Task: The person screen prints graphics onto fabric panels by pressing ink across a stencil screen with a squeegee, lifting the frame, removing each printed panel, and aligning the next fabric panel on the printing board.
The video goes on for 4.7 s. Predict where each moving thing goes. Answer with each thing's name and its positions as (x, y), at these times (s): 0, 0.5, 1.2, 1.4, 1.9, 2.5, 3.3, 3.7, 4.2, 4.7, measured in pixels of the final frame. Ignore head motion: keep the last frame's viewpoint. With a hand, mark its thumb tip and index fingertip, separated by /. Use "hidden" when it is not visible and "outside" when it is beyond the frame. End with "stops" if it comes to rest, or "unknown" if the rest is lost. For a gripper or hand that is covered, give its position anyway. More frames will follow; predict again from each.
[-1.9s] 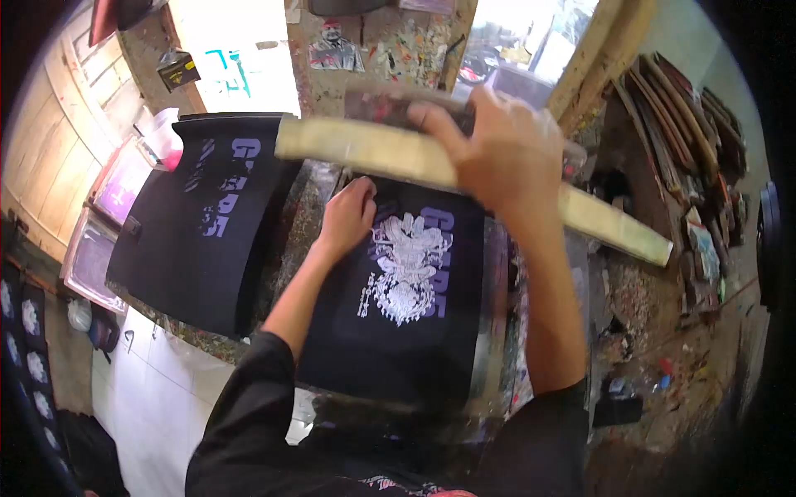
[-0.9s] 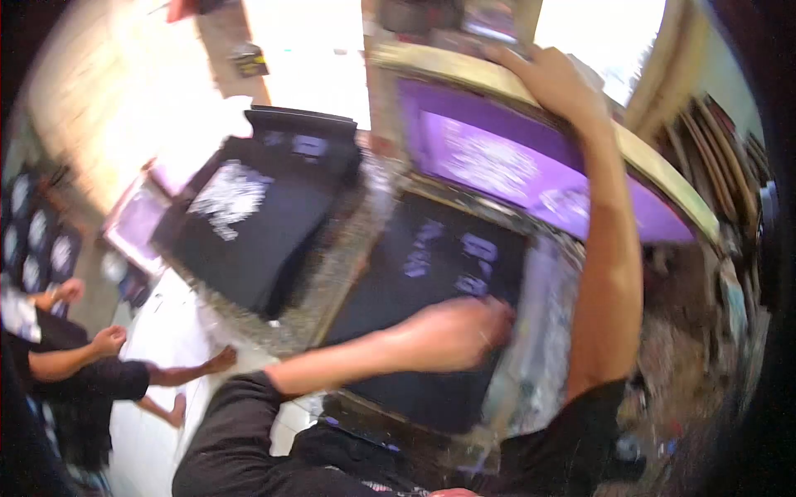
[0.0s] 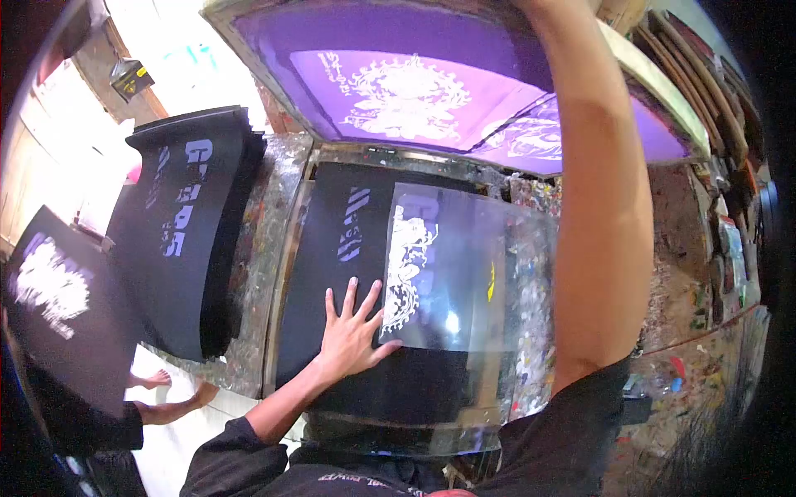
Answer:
wooden screen frame with purple mesh: hidden hidden (498, 107) (516, 280) (422, 283) (409, 268) (403, 272) (458, 102) (453, 92) (471, 101)
wooden squeegee: hidden hidden outside (411, 249) (372, 280) (397, 184) (378, 266) outside outside outside
black fabric panel: hidden hidden (372, 395) (372, 395) (372, 395) (372, 395) (372, 395) (380, 286) (181, 263) (173, 271)
clear plastic alignment sheet: (466, 267) (466, 267) (497, 239) (589, 282) (589, 282) (589, 282) (589, 282) (581, 282) (571, 282) (560, 282)

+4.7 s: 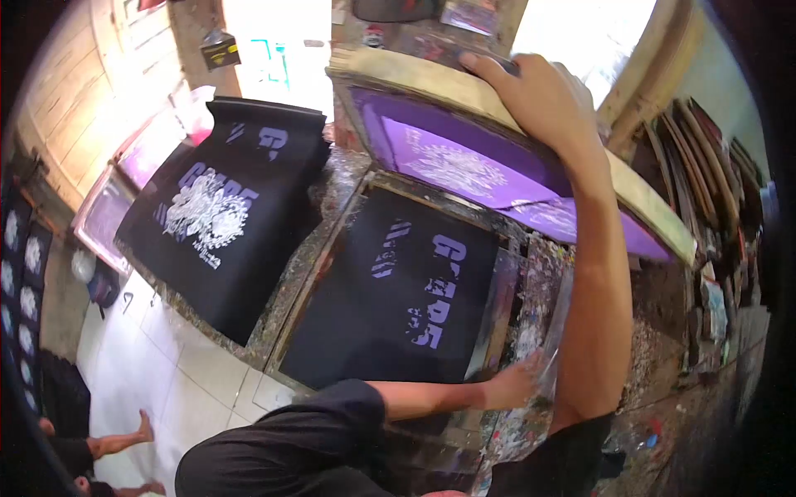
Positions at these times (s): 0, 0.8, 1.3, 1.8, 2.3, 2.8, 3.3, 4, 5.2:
wooden screen frame with purple mesh: (510, 162) (514, 153) (521, 160) (526, 164) (537, 300) (462, 314) (431, 290) (458, 260) (489, 154)
wooden squeegee: (491, 62) hidden hidden hidden (449, 236) (400, 329) (423, 252) (437, 236) hidden
black fabric panel: (398, 296) (393, 304) (394, 309) (395, 314) (214, 208) stops
clear plastic alignment sheet: (553, 329) (487, 291) stops
left hand: (524, 405)/(532, 389) (404, 358)/(404, 322) unknown
right hand: (471, 62)/(516, 86) (472, 36)/(503, 47) unknown

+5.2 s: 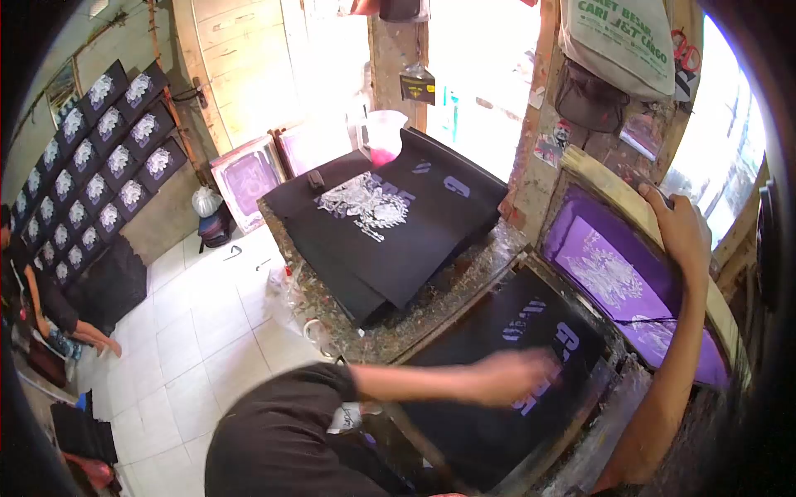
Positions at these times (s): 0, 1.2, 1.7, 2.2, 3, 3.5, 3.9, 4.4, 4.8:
wooden screen frame with purple mesh: (641, 273) hidden hidden (652, 283) (558, 400) (545, 374) (544, 377) (614, 296) (624, 287)
wooden squeegee: hidden hidden hidden hidden (491, 393) (560, 321) (471, 424) hidden hidden
black fabric panel: (498, 379) hidden hidden (447, 442) (447, 442) (447, 442) (447, 442) (447, 442) (424, 367)
clear plastic alignment sheet: (582, 385) (582, 385) (582, 385) (589, 396) (627, 443) stops

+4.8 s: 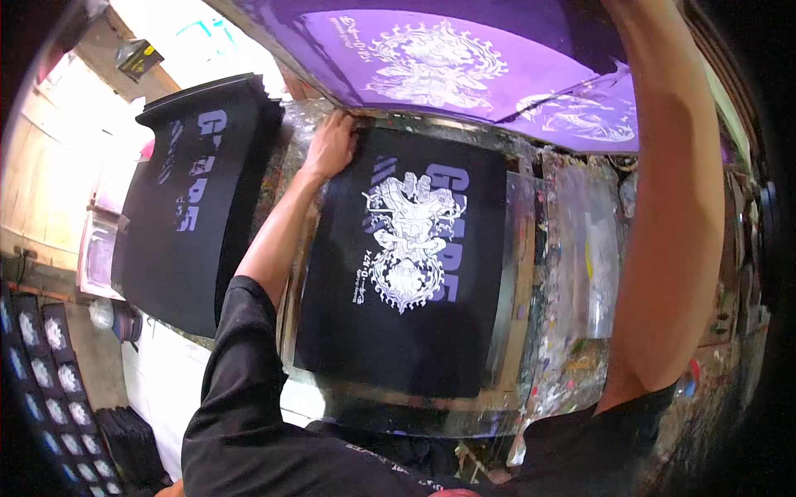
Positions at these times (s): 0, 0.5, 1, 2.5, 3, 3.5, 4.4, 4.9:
wooden screen frame with purple mesh: (458, 97) (480, 64) (523, 77) (576, 114) (483, 277) (475, 263) (473, 273) (443, 243)
wooden squeegee: hidden hidden outside hidden (406, 346) (406, 346) (406, 327) (426, 148)
black fabric panel: (307, 327) (196, 250) (182, 236) stops
clear plastic alignment sheet: (585, 248) (585, 248) (550, 248) (615, 266) stops

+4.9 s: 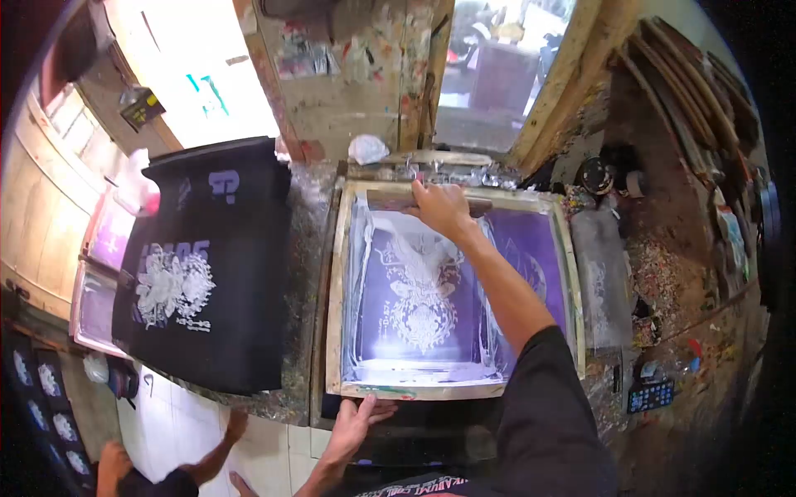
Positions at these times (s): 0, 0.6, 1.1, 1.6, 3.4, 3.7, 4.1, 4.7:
wooden screen frame with purple mesh: (454, 286) (469, 300) (510, 182) (536, 142) hidden hidden hidden (548, 313)
wooden squeegee: (429, 204) (435, 378) (474, 92) (481, 14) hidden hidden hidden (439, 313)
black fabric panel: (423, 413) (423, 413) (412, 314) (378, 311) (189, 286) stops
black fabric panel: hidden hidden hidden (504, 289) hidden hidden hidden (432, 330)
clear plastic alignment sheet: (603, 276) (603, 276) (603, 276) (603, 276) (603, 276) (603, 276) (603, 305) (592, 379)
left hand: (371, 391)/(380, 391) (368, 392)/(381, 397) (366, 197)/(359, 184) (244, 219)/(235, 213) unknown
right hand: (406, 210)/(422, 193) (409, 394)/(428, 380) (431, 109)/(513, 99) (478, 25)/(529, 27) unknown

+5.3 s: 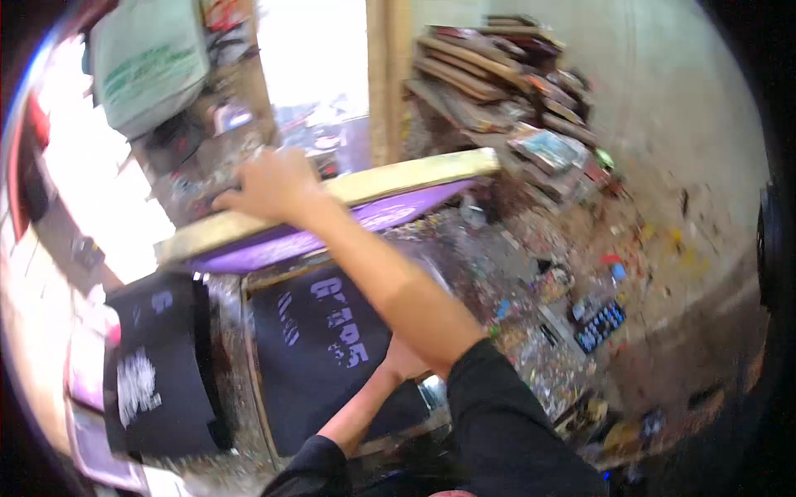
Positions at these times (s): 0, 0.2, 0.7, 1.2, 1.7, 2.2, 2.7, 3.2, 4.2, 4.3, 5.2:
wooden screen frame with purple mesh: (336, 217) (323, 206) (325, 199) (328, 214) (365, 325) (365, 326) (365, 326) (356, 328) (363, 332) stops
wooden squeegee: (255, 186) (247, 177) (247, 162) (254, 184) (336, 393) (335, 398) (343, 398) (339, 378) (321, 340) (324, 352) (348, 394)
clear plastic alignment sheet: (429, 267) (366, 300) (433, 286) (485, 273) (485, 273) (485, 273) (487, 259) (468, 261) stops
left hand: (439, 347)/(431, 315) (371, 349)/(344, 330) (434, 323)/(416, 299) (379, 297)/(378, 286) (288, 420)/(290, 412) (288, 421)/(294, 417) (290, 422)/(300, 424) (284, 435)/(263, 422) (300, 426)/(254, 395) stops
right hand: (219, 208)/(260, 185) (217, 189)/(256, 169) (214, 178)/(255, 158) (224, 207)/(258, 185) (320, 410)/(328, 390) (348, 401)/(360, 376) (518, 271)/(533, 247) (322, 392)/(326, 378) (310, 338)/(311, 330) (315, 355)/(316, 343) (325, 391)/(335, 386)

